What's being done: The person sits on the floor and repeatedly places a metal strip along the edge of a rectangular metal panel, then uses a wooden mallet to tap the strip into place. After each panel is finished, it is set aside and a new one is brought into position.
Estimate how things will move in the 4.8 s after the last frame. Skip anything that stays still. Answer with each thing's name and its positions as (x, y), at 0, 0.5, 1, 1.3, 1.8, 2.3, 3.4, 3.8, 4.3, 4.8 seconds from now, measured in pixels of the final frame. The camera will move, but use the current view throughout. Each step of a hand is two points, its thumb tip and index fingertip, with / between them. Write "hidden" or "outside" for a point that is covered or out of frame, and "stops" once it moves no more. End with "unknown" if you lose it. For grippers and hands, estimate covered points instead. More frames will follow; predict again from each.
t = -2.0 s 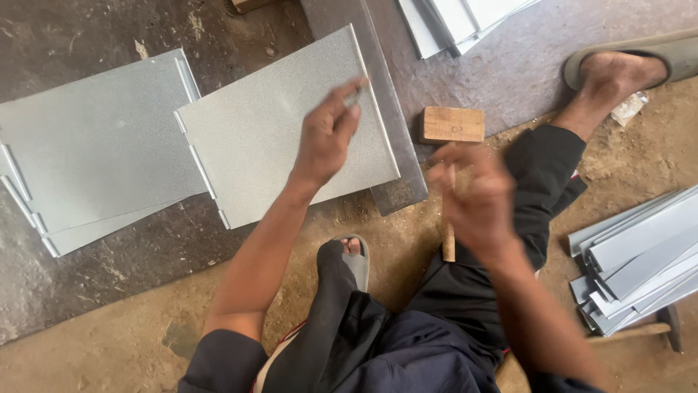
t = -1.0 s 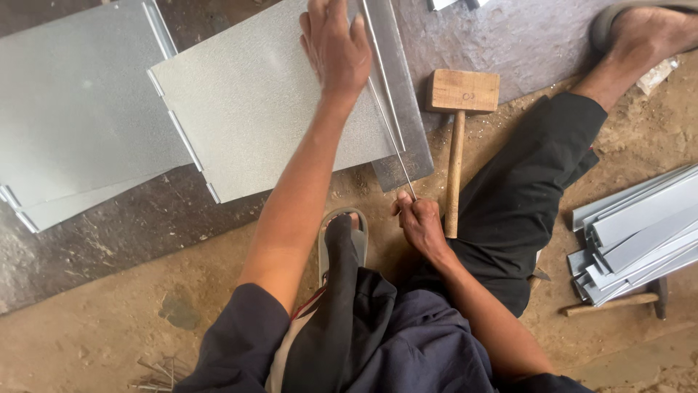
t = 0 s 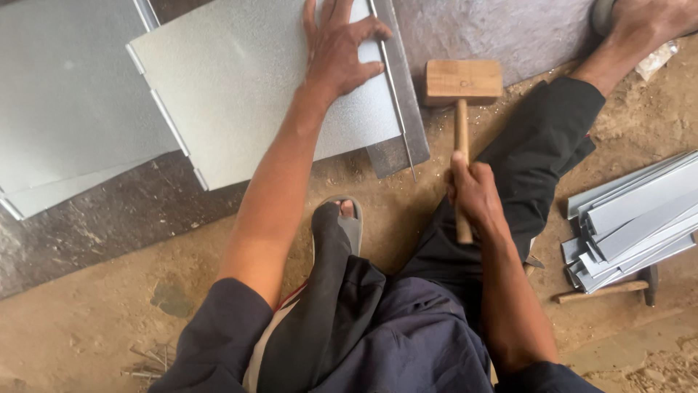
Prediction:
wooden mallet: (462, 100) (422, 106) (432, 129) (434, 120) (425, 76) (430, 127) (462, 131) (438, 99) outside outside
thin metal rod: (392, 82) (399, 87) (400, 86) (397, 77) (397, 74) (403, 75) (400, 89) (398, 76) (391, 62) (387, 51)
left hand: (381, 71)/(385, 41) (384, 58)/(383, 32) (385, 58)/(386, 35) (380, 54)/(384, 26) (379, 47)/(384, 26) (382, 50)/(385, 31) (381, 50)/(383, 33) (380, 45)/outside (398, 61)/(380, 42) (398, 61)/(383, 52)
right hand: (453, 160)/(449, 183) (434, 185)/(434, 205) (445, 200)/(441, 214) (442, 192)/(439, 208) (436, 164)/(438, 191) (443, 197)/(439, 206) (441, 190)/(436, 214) (443, 177)/(439, 202) (408, 75)/(414, 95) (417, 66)/(422, 92)

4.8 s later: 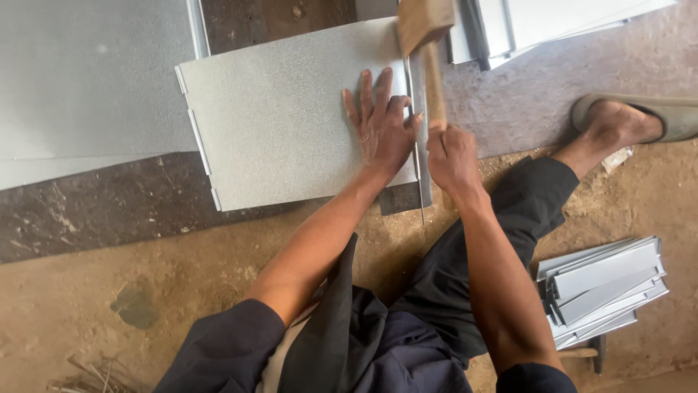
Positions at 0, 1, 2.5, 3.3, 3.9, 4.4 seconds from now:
wooden mallet: (428, 38) (437, 30) (458, 61) (426, 109) (437, 140) (432, 72)
thin metal rod: (412, 109) (407, 96) (414, 114) (420, 124) stops
left hand: (418, 119)/(406, 109) (418, 119)/(407, 112) (420, 117)/(401, 90) (389, 133)/(385, 45) (387, 127)/(385, 43) (392, 132)/(384, 41)
right hand: (438, 127)/(437, 149) (439, 124)/(440, 149) (446, 146)/(446, 174) (432, 192)/(433, 210) (435, 208)/(434, 225) (433, 158)/(437, 184)

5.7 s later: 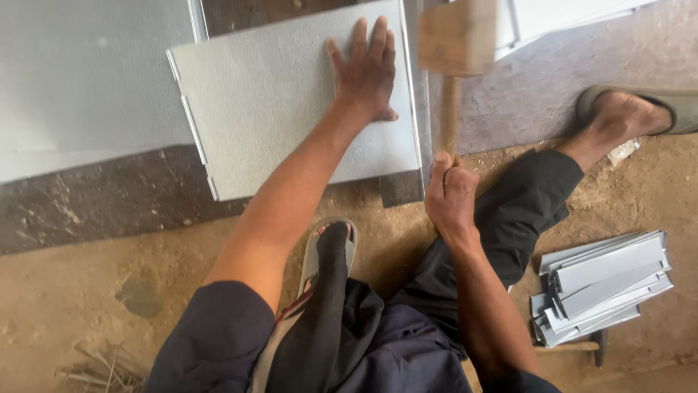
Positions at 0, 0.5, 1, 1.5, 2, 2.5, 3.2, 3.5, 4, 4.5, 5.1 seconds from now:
wooden mallet: (455, 61) (446, 32) (458, 141) (449, 161) (437, 150) (438, 131) (419, 179) (419, 188) (420, 142) (414, 103) (435, 46)
thin metal rod: (412, 98) (412, 98) (412, 98) (412, 98) (412, 98) (396, 90) (643, 208) (574, 172) (645, 161) (638, 128) (543, 84)
rectangular metal panel with folded tabs: (294, 103) (294, 103) (294, 103) (294, 103) (294, 103) (272, 68) (357, 128) (330, 113) (366, 105) (375, 101) (366, 100)
left hand: (393, 123)/(386, 33) (392, 122)/(386, 29) (394, 124)/(385, 51) (392, 121)/(383, 28) (377, 209)/(381, 204) (323, 163)/(323, 138) (399, 171)/(394, 174) (383, 176)/(386, 163) (394, 168)/(392, 173) (399, 174)/(406, 175) (395, 177)/(407, 174)
right hand: (440, 151)/(435, 179) (440, 130)/(437, 160) (446, 215)/(439, 230) (440, 226)/(437, 243) (432, 219)/(433, 241) (427, 206)/(424, 225) (419, 251)/(414, 258) (420, 250)/(415, 260) (417, 225)/(414, 242) (410, 194)/(412, 217) (421, 149)/(417, 176)

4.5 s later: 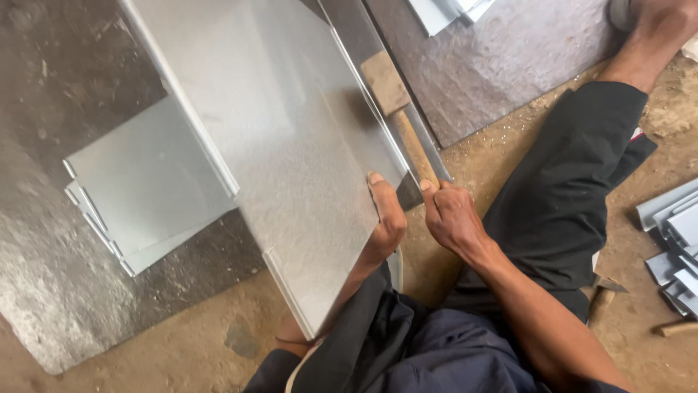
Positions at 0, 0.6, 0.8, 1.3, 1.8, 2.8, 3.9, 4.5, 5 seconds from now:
wooden mallet: (393, 103) (385, 44) (365, 43) (340, 19) (378, 64) (447, 147) (408, 75) (391, 6) (444, 114)
thin metal rod: (371, 100) (351, 80) (347, 84) (338, 88) (345, 94) (387, 98) stops
rectangular metal panel with folded tabs: (284, 136) (289, 136) (289, 133) (282, 136) (283, 146) (260, 144) (296, 144) stops
left hand: (370, 181)/(372, 181) (374, 184)/(376, 179) (366, 183)/(371, 182) (365, 185)/(373, 179) (367, 185)/(372, 176) (307, 199)/(302, 192) (390, 139)/(347, 61) (390, 139)/(348, 60) (384, 125)/(354, 67)
right hand: (422, 189)/(435, 211) (413, 143)/(423, 169) (398, 133)/(414, 160) (380, 111)/(394, 135) (407, 150)/(414, 170) (467, 219)/(476, 246) (435, 162)/(452, 190) (419, 101)/(430, 130) (459, 195)/(469, 220)

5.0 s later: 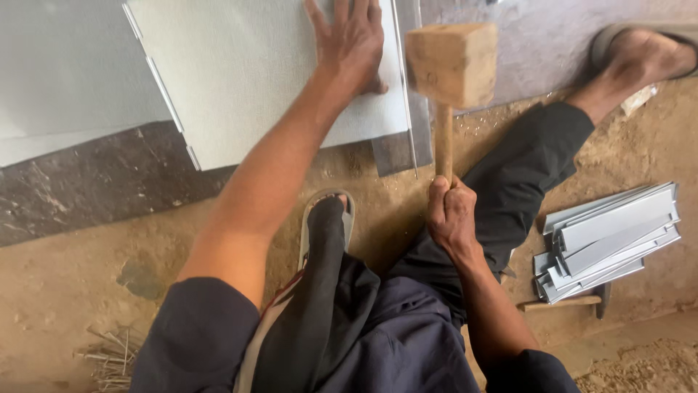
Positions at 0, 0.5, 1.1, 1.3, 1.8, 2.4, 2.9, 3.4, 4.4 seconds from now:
wooden mallet: (448, 87) (458, 143) (484, 123) stops
thin metal rod: (406, 82) (406, 82) (400, 1) (384, 85) (434, 122) (404, 144) (535, 165) (418, 145) (391, 22)
rectangular metal panel with folded tabs: (273, 63) (273, 63) (268, 33) outside (300, 14) outside (24, 67) (41, 47) (41, 47)
right hand: (437, 173)/(436, 198) (443, 206)/(438, 223) (470, 153)/(482, 142) (460, 121)/(469, 110) (444, 106)/(470, 119) (559, 193)/(566, 203) (551, 216)/(542, 234) (488, 144)/(520, 149) (466, 57)/(471, 59)

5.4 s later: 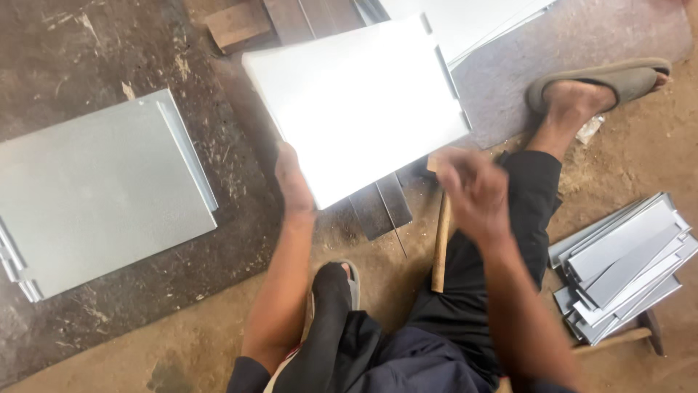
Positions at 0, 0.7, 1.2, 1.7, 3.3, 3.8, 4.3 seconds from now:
wooden mallet: (446, 191) (446, 191) (446, 191) (446, 191) (411, 211) (421, 192) (411, 200)
thin metal rod: (384, 205) (394, 197) (362, 139) (375, 147) hidden (389, 178) (387, 177)
rectangular metal panel with folded tabs: (358, 109) (307, 123) (275, 165) (283, 163) (275, 180) stops
left hand: (291, 146)/(309, 132) (211, 182)/(196, 164) (188, 218)/(175, 203) (350, 156)/(348, 121) unknown
right hand: (435, 176)/(441, 166) (407, 229)/(412, 257) (401, 239)/(405, 265) (403, 217)/(404, 242) (427, 265)/(431, 279) (439, 259)/(433, 284) (434, 260)/(437, 279)

